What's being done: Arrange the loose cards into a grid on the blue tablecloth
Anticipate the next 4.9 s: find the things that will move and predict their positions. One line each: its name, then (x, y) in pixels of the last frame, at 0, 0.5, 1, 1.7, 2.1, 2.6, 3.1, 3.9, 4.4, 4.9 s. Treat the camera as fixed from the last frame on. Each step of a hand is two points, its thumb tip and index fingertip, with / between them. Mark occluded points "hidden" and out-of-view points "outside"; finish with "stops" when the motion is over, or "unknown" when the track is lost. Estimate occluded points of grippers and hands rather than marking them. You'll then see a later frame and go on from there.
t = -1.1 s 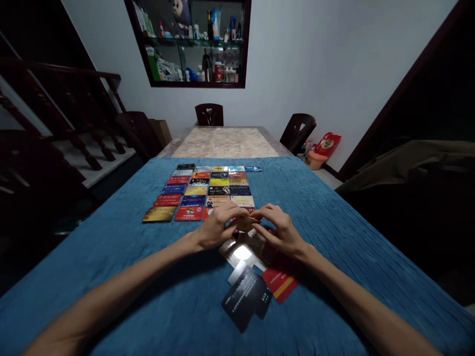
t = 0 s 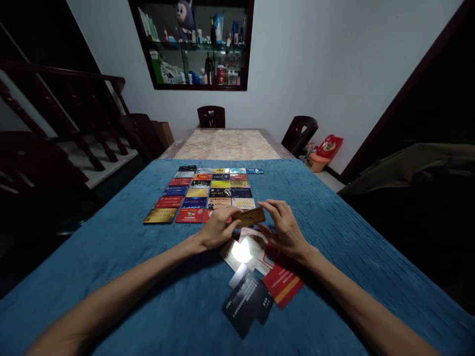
gold card: (249, 217) (249, 218) (250, 217) (255, 213) (258, 199) (260, 180) (260, 176) stops
left hand: (237, 221)/(243, 217) (237, 222)/(244, 217) (237, 222)/(245, 212) (242, 223)/(249, 206) (247, 209)/(252, 197) (253, 187)/(253, 184) (252, 179)/(251, 179) (252, 179)/(252, 179) (252, 179)/(253, 181) (254, 184)/(257, 183)
right hand: (259, 222)/(257, 203) (260, 224)/(251, 211) (259, 223)/(254, 209) (265, 220)/(257, 204) (264, 208)/(261, 192) (265, 188)/(264, 180) (263, 181)/(263, 176) (261, 181)/(261, 177) (262, 180)/(261, 177) (266, 183)/(263, 179)

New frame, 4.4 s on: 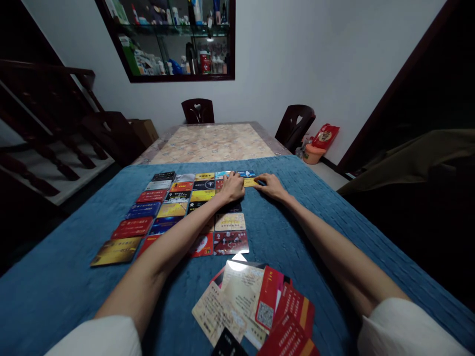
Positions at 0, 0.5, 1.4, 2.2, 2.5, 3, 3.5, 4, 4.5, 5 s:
red card with gold stripe: (289, 342) (289, 342) (289, 342) (270, 291) (271, 289) (273, 289) (271, 285) (262, 267) (257, 260) (258, 256)
left hand: (242, 186)/(243, 188) (242, 195)/(247, 193) outside/(283, 308) (268, 297)/(267, 286) (273, 329)/(261, 299) (272, 331)/(262, 305) (271, 315)/(251, 313) (252, 277)/(251, 288) (233, 270)/(245, 276) (235, 264)/(247, 270)
right hand: (254, 186)/(253, 181) (258, 191)/(254, 185) (270, 255)/(266, 256) (278, 301)/(276, 291) (282, 297)/(277, 290) (281, 296)/(274, 288) (277, 329)/(275, 297) (279, 283)/(276, 288) (281, 273)/(265, 264) (280, 268)/(262, 254)

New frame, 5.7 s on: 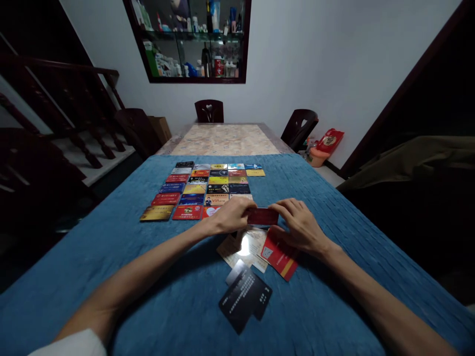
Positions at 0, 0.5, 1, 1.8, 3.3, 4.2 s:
red card with gold stripe: (262, 217) (262, 215) (240, 216) (182, 204) (165, 202) (166, 201)
left hand: (246, 214)/(254, 217) (247, 212)/(256, 206) (228, 224)/(237, 209) (173, 209)/(181, 202) (158, 206)/(166, 201) (160, 204)/(165, 202)
right hand: (271, 222)/(269, 208) (274, 219)/(268, 207) (251, 224)/(247, 207) (193, 210)/(192, 200) (172, 206)/(178, 201) (175, 203)/(178, 198)

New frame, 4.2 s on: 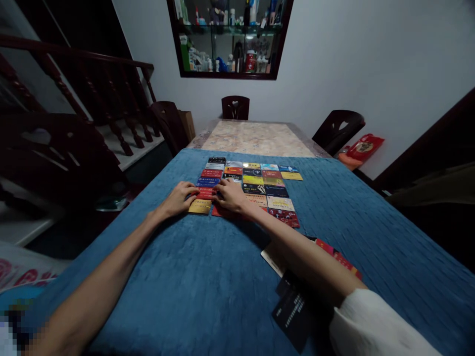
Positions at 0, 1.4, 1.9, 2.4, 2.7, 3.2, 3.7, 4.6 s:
cream printed card: (272, 258) (272, 258) hidden hidden hidden (274, 258) (276, 256) (291, 243)
red card with gold stripe: (344, 263) (344, 263) (344, 263) (349, 267) (344, 261) (339, 250) (345, 246) hidden
left hand: (197, 195)/(201, 194) (290, 239)/(294, 237) (345, 292)/(328, 261) (325, 263)/(319, 252) (320, 254)/(313, 247) (302, 256)/(300, 243) (298, 260)/(297, 247) (289, 253)/(293, 243)
right hand: (212, 197)/(213, 192) (296, 218)/(290, 218) (321, 227)/(313, 226) (328, 240)/(320, 236) (323, 251)/(315, 239) (328, 248)/(313, 235) (320, 244)/(309, 231) (304, 263)/(297, 246)

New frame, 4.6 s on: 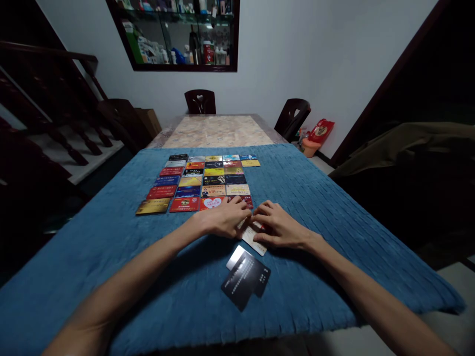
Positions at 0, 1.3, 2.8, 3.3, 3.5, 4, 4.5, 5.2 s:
cream printed card: (243, 225) (243, 223) (242, 212) (246, 209) (249, 210) (261, 201) (255, 199) (251, 196)
left hand: (240, 234)/(244, 225) (233, 229)/(233, 226) (222, 209)/(224, 215) (238, 202)/(243, 206) (244, 205)/(253, 206) (242, 206)/(246, 205) (238, 196)/(240, 199) (235, 193)/(239, 191)
right hand: (252, 240)/(249, 227) (248, 235)/(244, 230) (255, 218)/(253, 220) (253, 216)/(252, 220) (253, 213)/(256, 219) (263, 206)/(266, 205) (263, 208)/(262, 191) (259, 205)/(255, 185)

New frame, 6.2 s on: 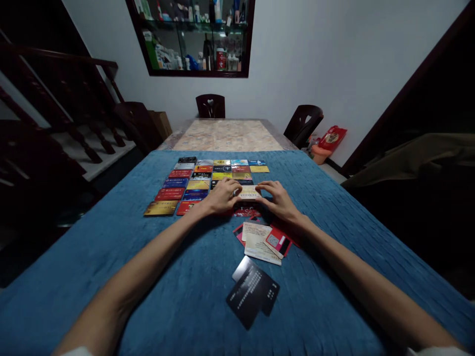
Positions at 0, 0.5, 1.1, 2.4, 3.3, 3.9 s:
left hand: (240, 198)/(241, 195) (240, 199)/(242, 197) (240, 200)/(242, 199) (242, 198)/(242, 198) (278, 227)/(276, 228) (278, 228)/(274, 228)
right hand: (256, 197)/(253, 190) (255, 200)/(251, 194) (256, 200)/(252, 197) (260, 196)/(256, 195) (289, 220)/(289, 222) (285, 235)/(283, 225)

